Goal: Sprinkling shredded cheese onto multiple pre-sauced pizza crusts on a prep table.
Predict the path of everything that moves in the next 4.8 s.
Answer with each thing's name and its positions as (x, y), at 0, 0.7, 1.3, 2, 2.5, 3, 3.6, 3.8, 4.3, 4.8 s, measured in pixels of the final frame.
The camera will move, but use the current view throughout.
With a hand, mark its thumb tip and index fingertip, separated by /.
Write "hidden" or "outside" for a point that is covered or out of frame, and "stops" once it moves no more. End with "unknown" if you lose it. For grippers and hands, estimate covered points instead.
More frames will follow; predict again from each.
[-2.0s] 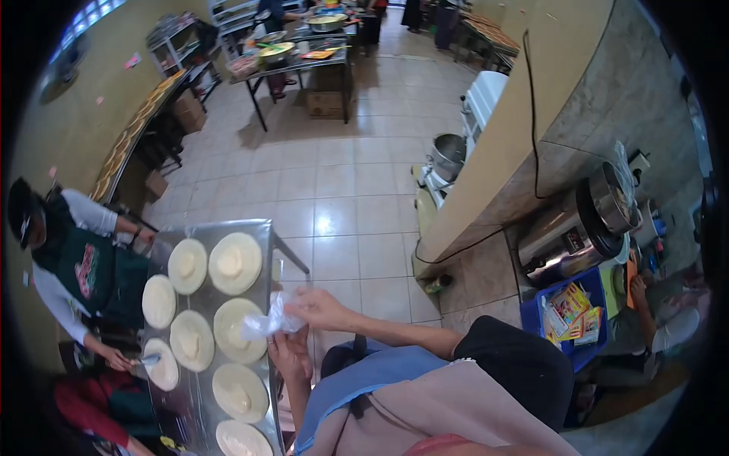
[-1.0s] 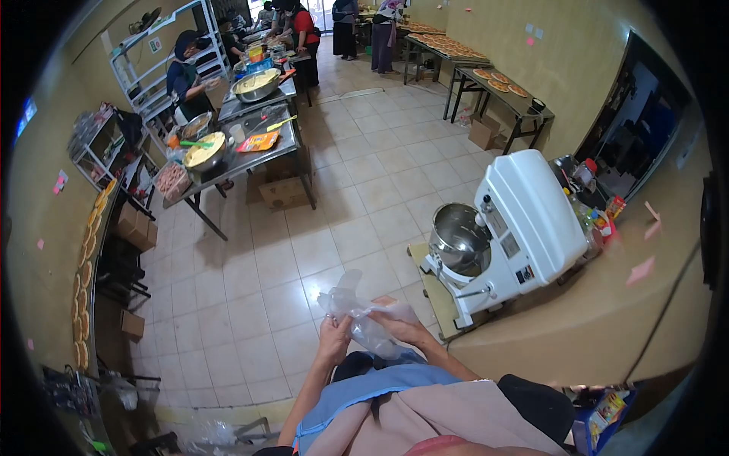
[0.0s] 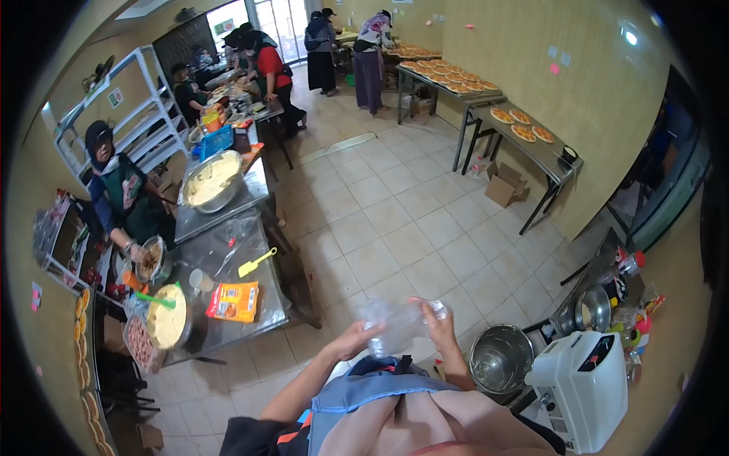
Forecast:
dark bowl of shredded cheese: (571, 155) (571, 155) (571, 155) (571, 155) (573, 179) (571, 162) (486, 110) (447, 95) (379, 70) (352, 66)
bunch of clear plastic gloves: (396, 324) (445, 185) (462, 120) (424, 107) (429, 126) (401, 94) (369, 65) (361, 63) (320, 93) (307, 81)
single clear plastic glove: hidden hidden hidden (560, 178) (564, 192) (566, 180) (492, 122) (457, 105) (389, 77) (359, 75)
left hand: (383, 325)/(389, 323) (434, 185)/(435, 195) (461, 119)/(462, 125) (422, 106)/(422, 110) (429, 123)/(429, 125) (400, 91)/(398, 92) (367, 61)/(367, 64) (360, 60)/(360, 61) (317, 91)/(321, 94) (305, 79)/(307, 81)
right hand: (421, 304)/(414, 303) (475, 178)/(473, 177) (471, 117)/(471, 119) (564, 176)/(563, 178) (572, 186)/(569, 190) (572, 170)/(570, 177) (492, 117)/(490, 121) (454, 100)/(452, 103) (387, 74)/(385, 77) (359, 71)/(356, 74)

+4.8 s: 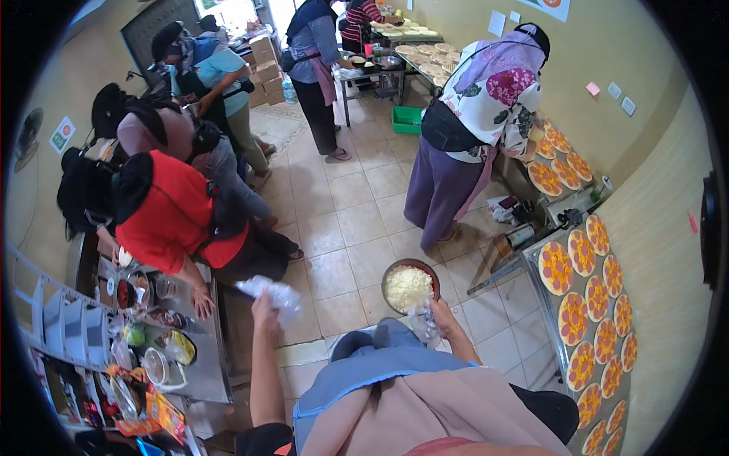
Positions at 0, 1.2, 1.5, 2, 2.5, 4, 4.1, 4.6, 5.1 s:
dark bowl of shredded cheese: (410, 286) (378, 102) (394, 93) (412, 65) (405, 53) (397, 44) (398, 44) (404, 40) (401, 34)
bunch of clear plastic gloves: (271, 294) (313, 87) (344, 68) (347, 58) (340, 60) (340, 65) (340, 64) (369, 25) (381, 37)
single clear plastic glove: (424, 323) (382, 129) (397, 119) (418, 83) (412, 67) (411, 54) (411, 54) (414, 51) (408, 49)
left hand: (264, 290)/(273, 288) (310, 83)/(315, 85) (341, 63)/(344, 63) (343, 56)/(342, 58) (337, 56)/(337, 59) (333, 61)/(334, 66) (333, 60)/(333, 64) (368, 22)/(369, 27) (377, 38)/(379, 36)
right hand: (427, 301)/(418, 297) (388, 119)/(387, 122) (402, 110)/(401, 115) (421, 76)/(417, 79) (414, 61)/(413, 65) (409, 48)/(407, 51) stops

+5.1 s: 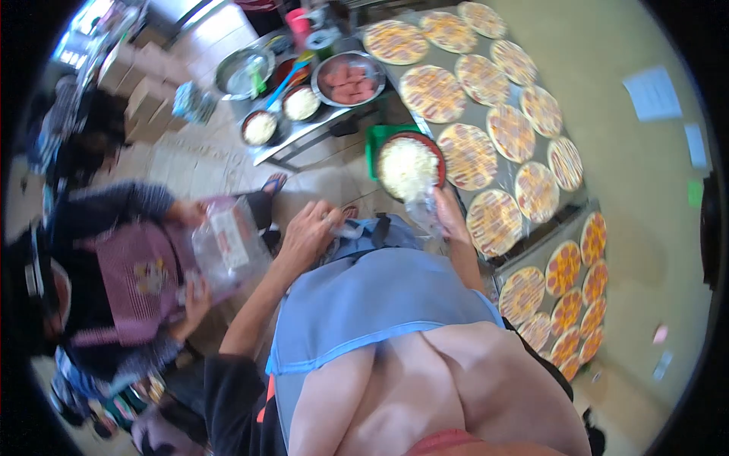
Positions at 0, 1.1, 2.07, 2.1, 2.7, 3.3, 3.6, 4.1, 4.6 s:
dark bowl of shredded cheese: (409, 166) (430, 177) (434, 184) (433, 185) (412, 207) (327, 315) (349, 335) (355, 320) (355, 306)
single clear plastic glove: (425, 212) (431, 219) (429, 230) (428, 230) (418, 272) (379, 343) (404, 357) (489, 321) (488, 309)
left hand: (335, 234)/(338, 225) (342, 208)/(368, 182) (328, 229)/(341, 220) (330, 226)/(342, 217) (325, 181)/(341, 170) (468, 276)/(470, 271) (489, 278)/(491, 273) (505, 296)/(512, 290) (496, 287)/(497, 281)
right hand: (429, 187)/(418, 189) (446, 201)/(440, 190) (445, 210)/(443, 198) (444, 211)/(441, 199) (434, 239)/(432, 218) (361, 321)/(355, 279) (407, 343)/(402, 303) (519, 301)/(504, 292) (518, 296)/(504, 285)

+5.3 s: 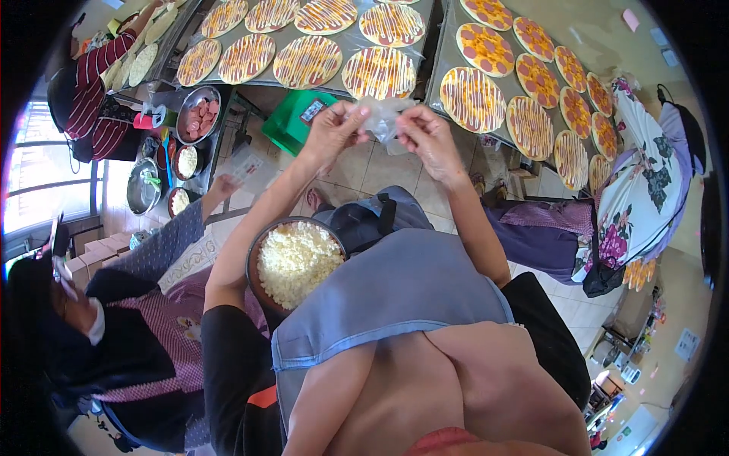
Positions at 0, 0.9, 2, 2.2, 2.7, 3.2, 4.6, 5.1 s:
dark bowl of shredded cheese: (297, 264) (299, 269) (304, 268) (303, 265) (308, 262) (307, 267) (300, 267) (297, 150)
single clear plastic glove: (384, 121) (376, 98) (408, 121) (411, 116) (407, 97) (370, 83) hidden hidden
left hand: (365, 109)/(363, 115) (398, 147)/(394, 150) (364, 104)/(367, 109) (367, 106)/(374, 116) (402, 130)/(391, 100) (393, 125)/(386, 118) (321, 43)/(323, 38) (252, 154)/(284, 146)
right hand: (399, 126)/(400, 123) (412, 104)/(392, 96) (455, 96)/(390, 91) (462, 98)/(407, 85) (431, 77)/(403, 65) (380, 51)/(372, 52) (307, 230)/(292, 211) (314, 126)/(306, 117)

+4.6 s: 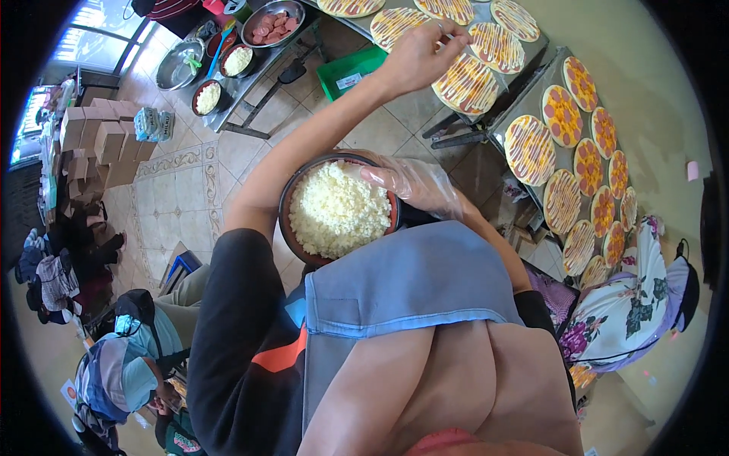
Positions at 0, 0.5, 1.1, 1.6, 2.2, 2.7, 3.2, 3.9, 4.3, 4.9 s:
dark bowl of shredded cheese: (339, 210) (380, 109) (359, 74) (396, 66) (372, 28) (337, 25) (337, 31) (383, 28) (416, 50) (401, 44)
left hand: (465, 42)/(463, 39) (339, 88)/(363, 99) (329, 50)/(344, 63) (380, 37)/(392, 57) (353, 2)/(367, 22) (312, 0)/(326, 16) (310, 3)/(325, 20) (359, 2)/(376, 23) (400, 23)/(410, 42) (383, 16)/(395, 35)
right hand: (373, 179)/(354, 158) (414, 99)/(402, 87) (344, 66)/(349, 50) (407, 41)/(406, 46) (482, 78)/(482, 81) (478, 94)/(478, 98) (459, 79)/(455, 76) (469, 41)/(465, 49) (422, 32)/(419, 35) (476, 71)/(472, 73)

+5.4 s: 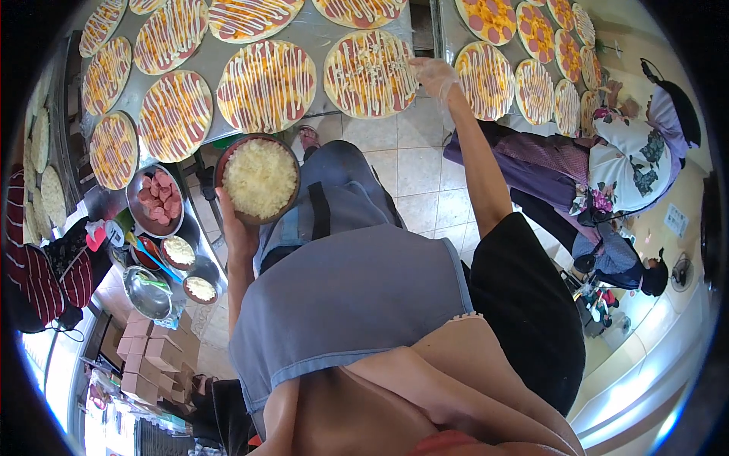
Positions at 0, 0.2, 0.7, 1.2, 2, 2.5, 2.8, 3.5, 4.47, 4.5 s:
dark bowl of shredded cheese: (257, 179) (258, 179) (259, 181) (274, 173) (304, 149) (266, 178) (266, 182) (284, 150) stops
right hand: (411, 68)/(407, 64) (407, 86)/(402, 83) (410, 95)/(400, 91) (376, 92)/(374, 92) (350, 106)/(345, 101) (359, 91)/(354, 89) (370, 71)/(359, 66) (340, 77)/(330, 73) (366, 61)/(360, 58) (366, 55)/(361, 53)

